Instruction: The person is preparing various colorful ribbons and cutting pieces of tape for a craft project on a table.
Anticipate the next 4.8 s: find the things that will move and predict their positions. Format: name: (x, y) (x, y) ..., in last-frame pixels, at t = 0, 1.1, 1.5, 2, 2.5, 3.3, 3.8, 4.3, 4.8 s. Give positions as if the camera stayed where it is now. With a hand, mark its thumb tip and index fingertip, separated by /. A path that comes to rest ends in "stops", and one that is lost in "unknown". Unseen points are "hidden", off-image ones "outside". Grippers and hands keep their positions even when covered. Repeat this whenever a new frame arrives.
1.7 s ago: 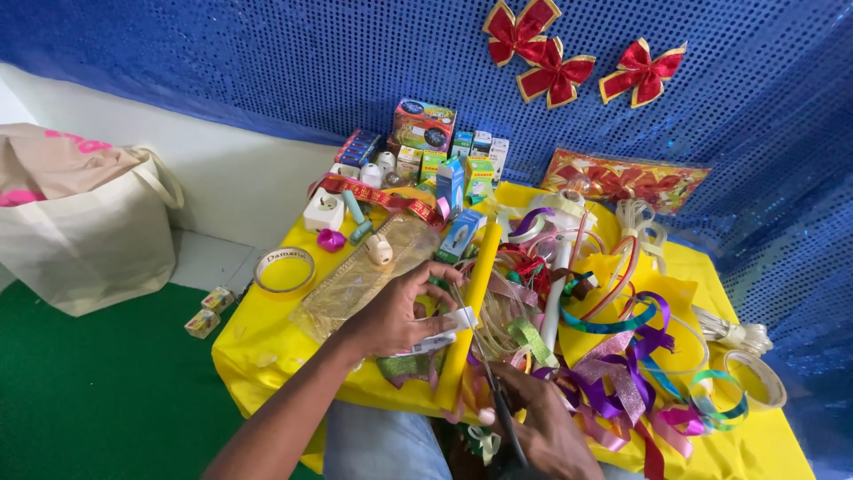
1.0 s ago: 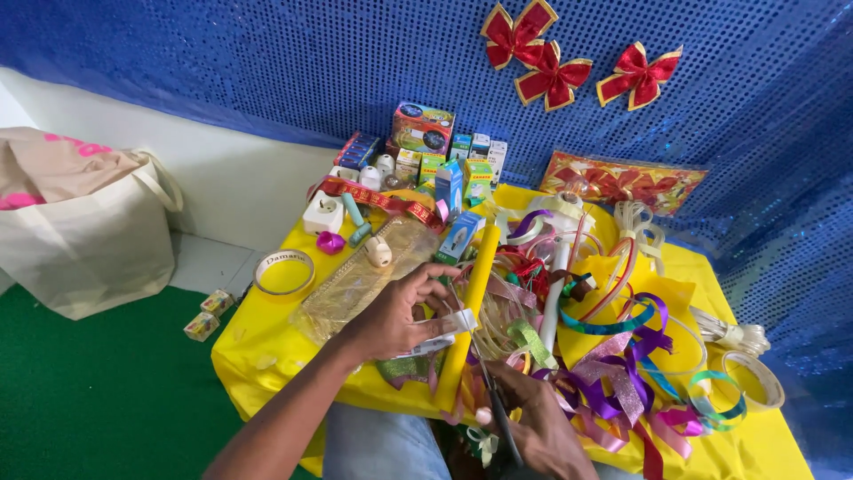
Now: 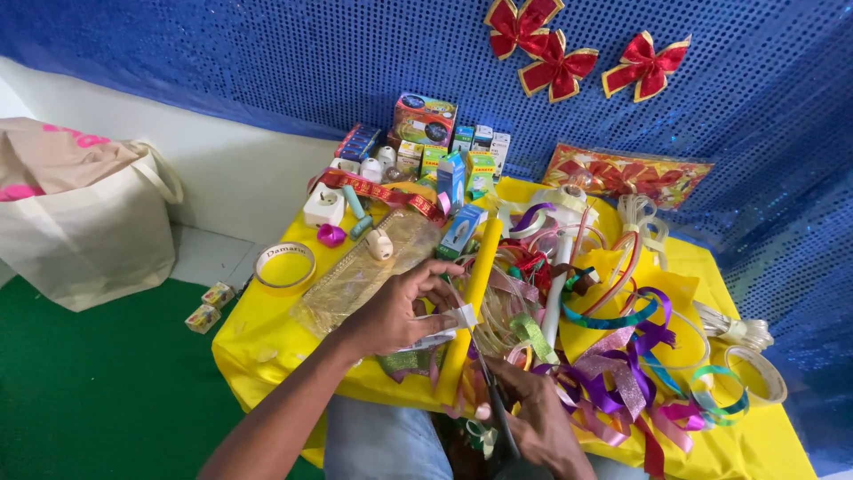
black-handled scissors: (489, 376) (521, 365) (522, 360) (527, 365) (536, 347) (523, 354) (518, 365) (510, 373) (505, 339)
white tape roll: (424, 336) (428, 300) (424, 285) (432, 265) (436, 260) (410, 248) (397, 238) stops
small piece of white tape: (467, 315) (514, 294) (517, 296) (523, 301) hidden hidden (521, 307) (508, 309) (490, 303)
left hand: (458, 327)/(465, 274) (443, 279)/(442, 231) (431, 258)/(433, 258) (442, 281)/(445, 272) (399, 253)/(394, 234) (399, 292)/(419, 284) (395, 259)/(422, 257) (415, 288)/(414, 279) (516, 350)/(518, 332)
right hand: (477, 404)/(469, 360) (497, 387)/(505, 347) (502, 392)/(505, 356) (508, 388)/(504, 359) (515, 368)/(508, 357) (495, 388)/(497, 360) (491, 392)/(496, 360) (477, 404)/(494, 355) (507, 388)/(518, 347)

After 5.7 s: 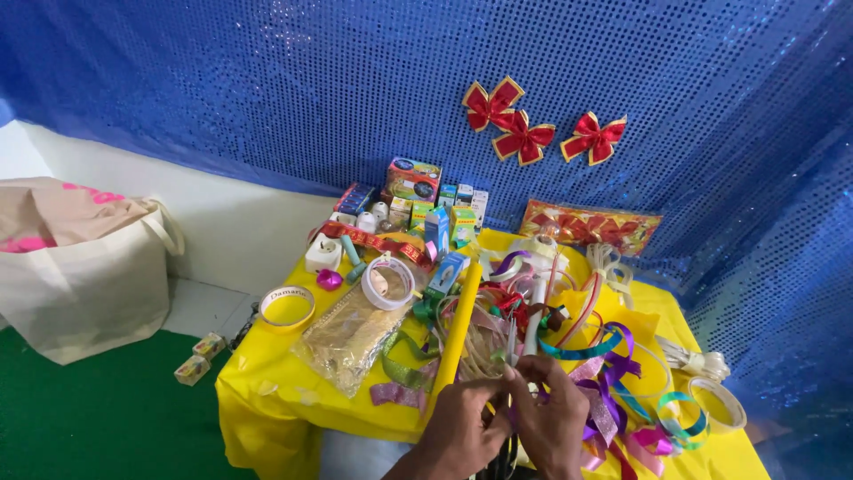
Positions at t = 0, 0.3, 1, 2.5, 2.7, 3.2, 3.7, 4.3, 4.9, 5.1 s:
black-handled scissors: (510, 376) (504, 391) (258, 320) (318, 313) stops
small piece of white tape: (512, 360) (516, 364) (534, 381) hidden hidden hidden hidden hidden hidden hidden
yellow tube: (454, 343) (454, 343) (454, 343) (460, 341) (458, 340) (456, 319) (442, 322) stops
purple satin ribbon: (613, 387) (613, 387) (613, 387) (613, 387) (613, 387) (613, 387) (613, 387) (506, 421) (522, 382) (528, 342)
left hand: (511, 408)/(515, 400) (509, 411)/(514, 409) (274, 320)/(267, 323) (479, 325)/(461, 303) (471, 335)/(458, 306) (462, 307)/(448, 290) (455, 313)/(443, 289) (461, 388)/(461, 390) (493, 346)/(490, 343) (460, 296)/(460, 289)
right hand: (508, 373)/(516, 366) (517, 374)/(513, 378) (537, 385)/(532, 390) (553, 371)/(548, 377) (544, 365)/(538, 370) (561, 364)/(556, 360) (551, 382)/(545, 373) (573, 385)/(564, 379) (587, 392)/(575, 392) (656, 399)/(643, 397)

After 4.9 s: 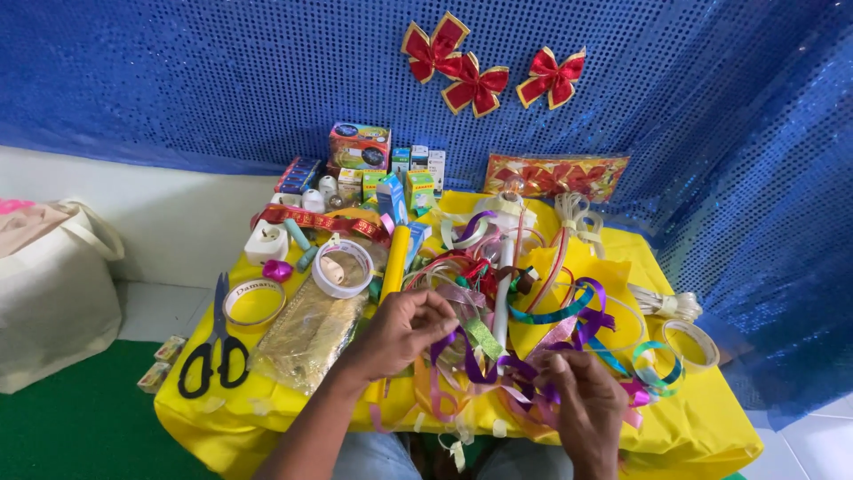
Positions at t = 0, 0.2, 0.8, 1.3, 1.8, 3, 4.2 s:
purple satin ribbon: (482, 375) (481, 334) (412, 325) (439, 356) (459, 362) (473, 325) (507, 312)
shiny teal ribbon: (552, 316) (552, 316) (552, 316) (552, 316) (552, 316) (559, 270) (581, 292)
left hand: (454, 329)/(452, 325) (412, 280)/(411, 271) (227, 219)/(219, 211) (319, 255)/(311, 236) (392, 287)/(392, 271) (478, 309)/(482, 308) (472, 349)/(480, 295)
right hand: (559, 361)/(548, 362) (630, 360)/(617, 359) (623, 364)/(615, 364) (598, 358)/(594, 361) (603, 296)/(597, 312) (494, 317)/(490, 321) (583, 289)/(573, 293)

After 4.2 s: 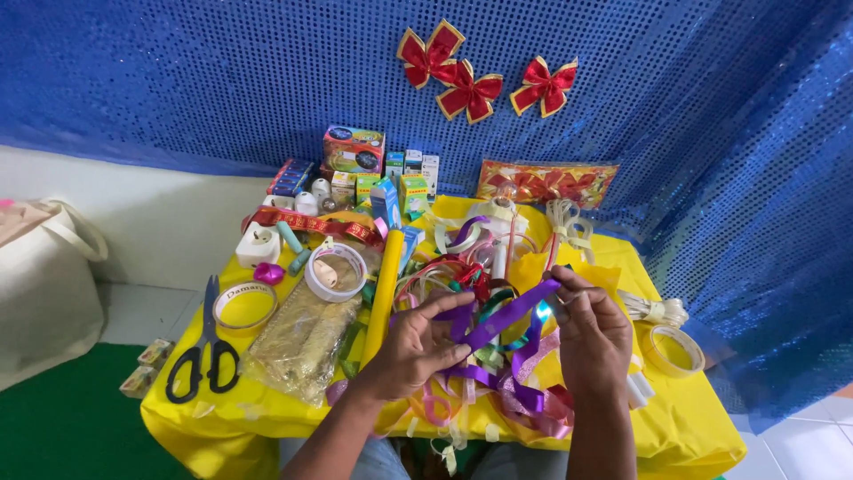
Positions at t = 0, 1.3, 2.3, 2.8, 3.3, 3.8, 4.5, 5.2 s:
small piece of white tape: hidden hidden hidden (497, 355) (500, 367) (495, 365) (493, 339) (499, 337)
purple satin ribbon: (504, 317) (496, 321) (469, 343) (473, 365) (480, 370) (482, 374) (472, 366) (474, 362)
left hand: (469, 354)/(476, 301) (446, 335)/(451, 288) (464, 346)/(473, 320) (470, 363)/(484, 334) (483, 380)/(491, 349) (474, 366)/(479, 363) (471, 357)/(473, 357) (454, 346)/(450, 335)
right hand: (577, 295)/(567, 298) (574, 307)/(566, 307) (528, 334)/(520, 342) (499, 372)/(499, 340) (506, 376)/(501, 359) (507, 371)/(499, 358) (473, 382)/(500, 327) (480, 372)/(506, 328)

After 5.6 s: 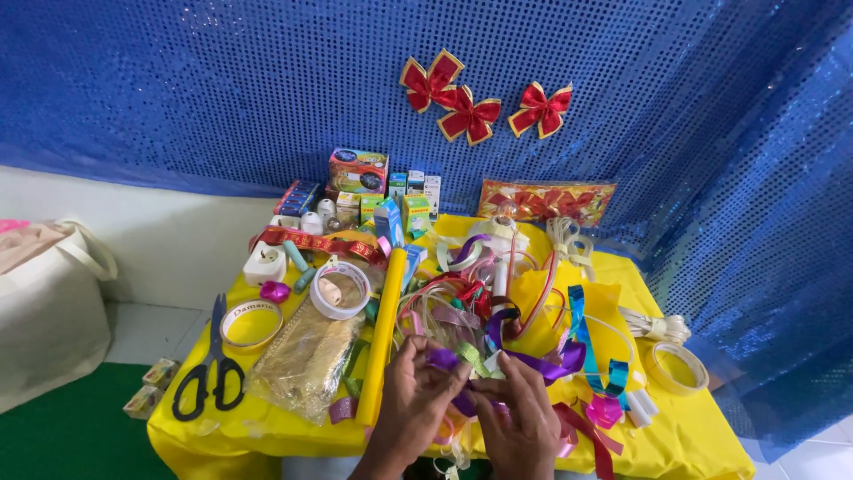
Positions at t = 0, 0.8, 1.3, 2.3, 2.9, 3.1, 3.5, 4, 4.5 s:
small piece of white tape: (492, 360) (511, 352) (465, 361) (458, 357) (459, 356) (459, 355) (459, 354) (459, 354) (474, 376)
purple satin ribbon: (453, 369) (465, 370) (450, 353) (447, 352) (447, 352) (447, 352) (447, 353) (446, 355) (452, 359)
left hand: (466, 367)/(451, 361) (454, 361)/(449, 342) (454, 361)/(439, 350) (450, 365)/(435, 356) (454, 368)/(437, 361) (454, 369)/(440, 365) (452, 370)/(439, 365) (455, 365)/(438, 364) (434, 354)/(421, 351)
right hand: (473, 391)/(502, 355) (495, 379)/(521, 345) (450, 403)/(474, 358) (445, 410)/(467, 363) (448, 409)/(466, 362) (448, 410)/(465, 363) (447, 407)/(464, 359) (442, 408)/(459, 362) (472, 390)/(485, 367)

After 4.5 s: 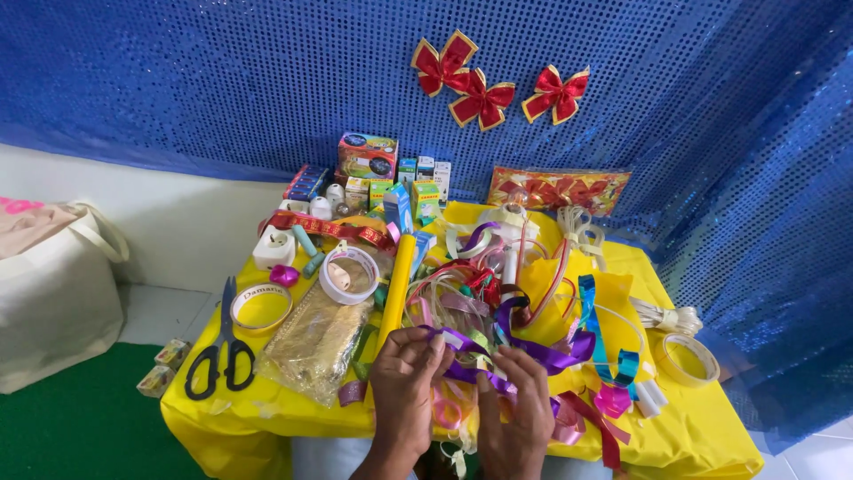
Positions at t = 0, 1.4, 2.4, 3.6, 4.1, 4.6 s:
purple satin ribbon: (460, 345) (465, 362) (472, 363) (467, 380) stops
left hand: (441, 341)/(429, 337) (472, 368)/(460, 345) (477, 370)/(466, 349) (462, 358)/(453, 351) (469, 363)/(457, 356) (471, 365)/(462, 359)
right hand: (479, 376)/(493, 354) (475, 381)/(470, 381) stops

